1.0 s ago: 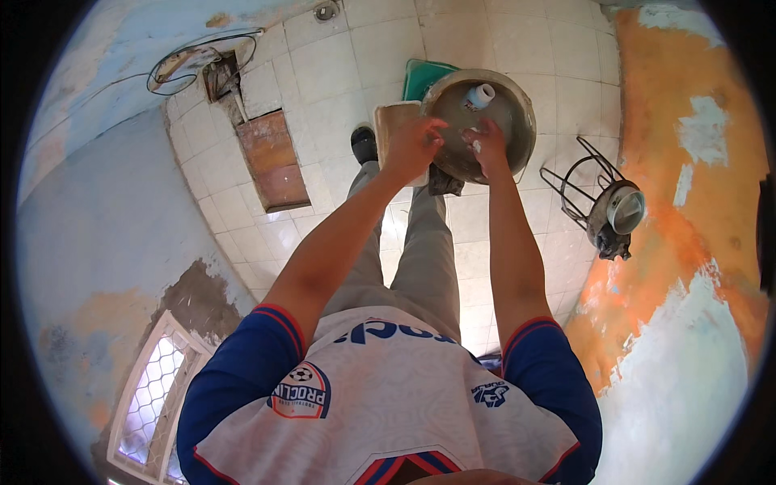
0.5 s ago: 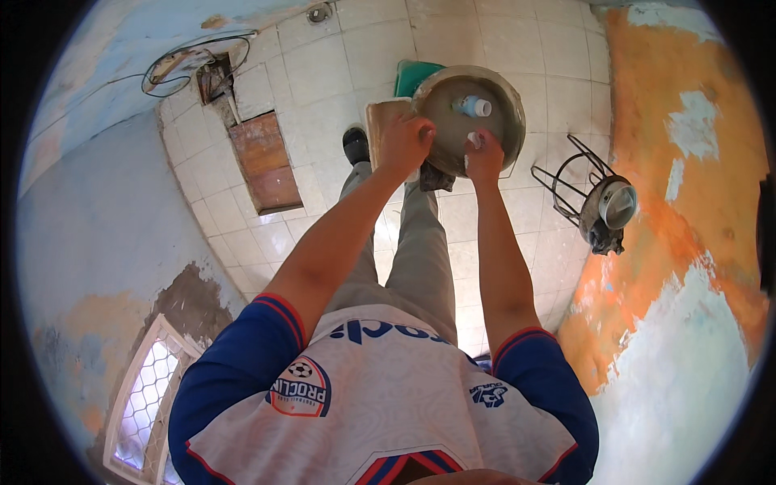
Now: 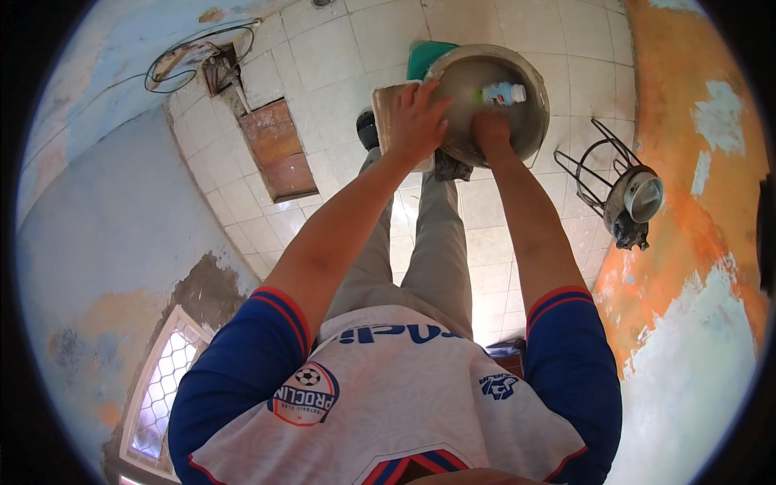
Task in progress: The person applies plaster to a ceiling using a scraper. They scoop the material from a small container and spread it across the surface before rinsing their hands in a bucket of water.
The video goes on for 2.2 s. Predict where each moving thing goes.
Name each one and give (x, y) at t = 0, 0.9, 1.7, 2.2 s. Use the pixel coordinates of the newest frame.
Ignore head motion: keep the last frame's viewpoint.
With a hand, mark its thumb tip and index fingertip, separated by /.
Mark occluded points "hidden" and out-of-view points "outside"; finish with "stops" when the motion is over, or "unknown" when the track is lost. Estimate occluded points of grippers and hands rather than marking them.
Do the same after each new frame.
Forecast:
rectangular beige plaster container: (400, 127) (400, 127) (378, 139) (335, 177)
left hand: (446, 122)/(451, 101) (361, 110)/(366, 113) (365, 143)/(358, 145) (316, 167)/(310, 172)
right hand: (478, 124)/(480, 125) (470, 123)/(476, 118) (473, 141)/(476, 135) (445, 172)/(449, 171)

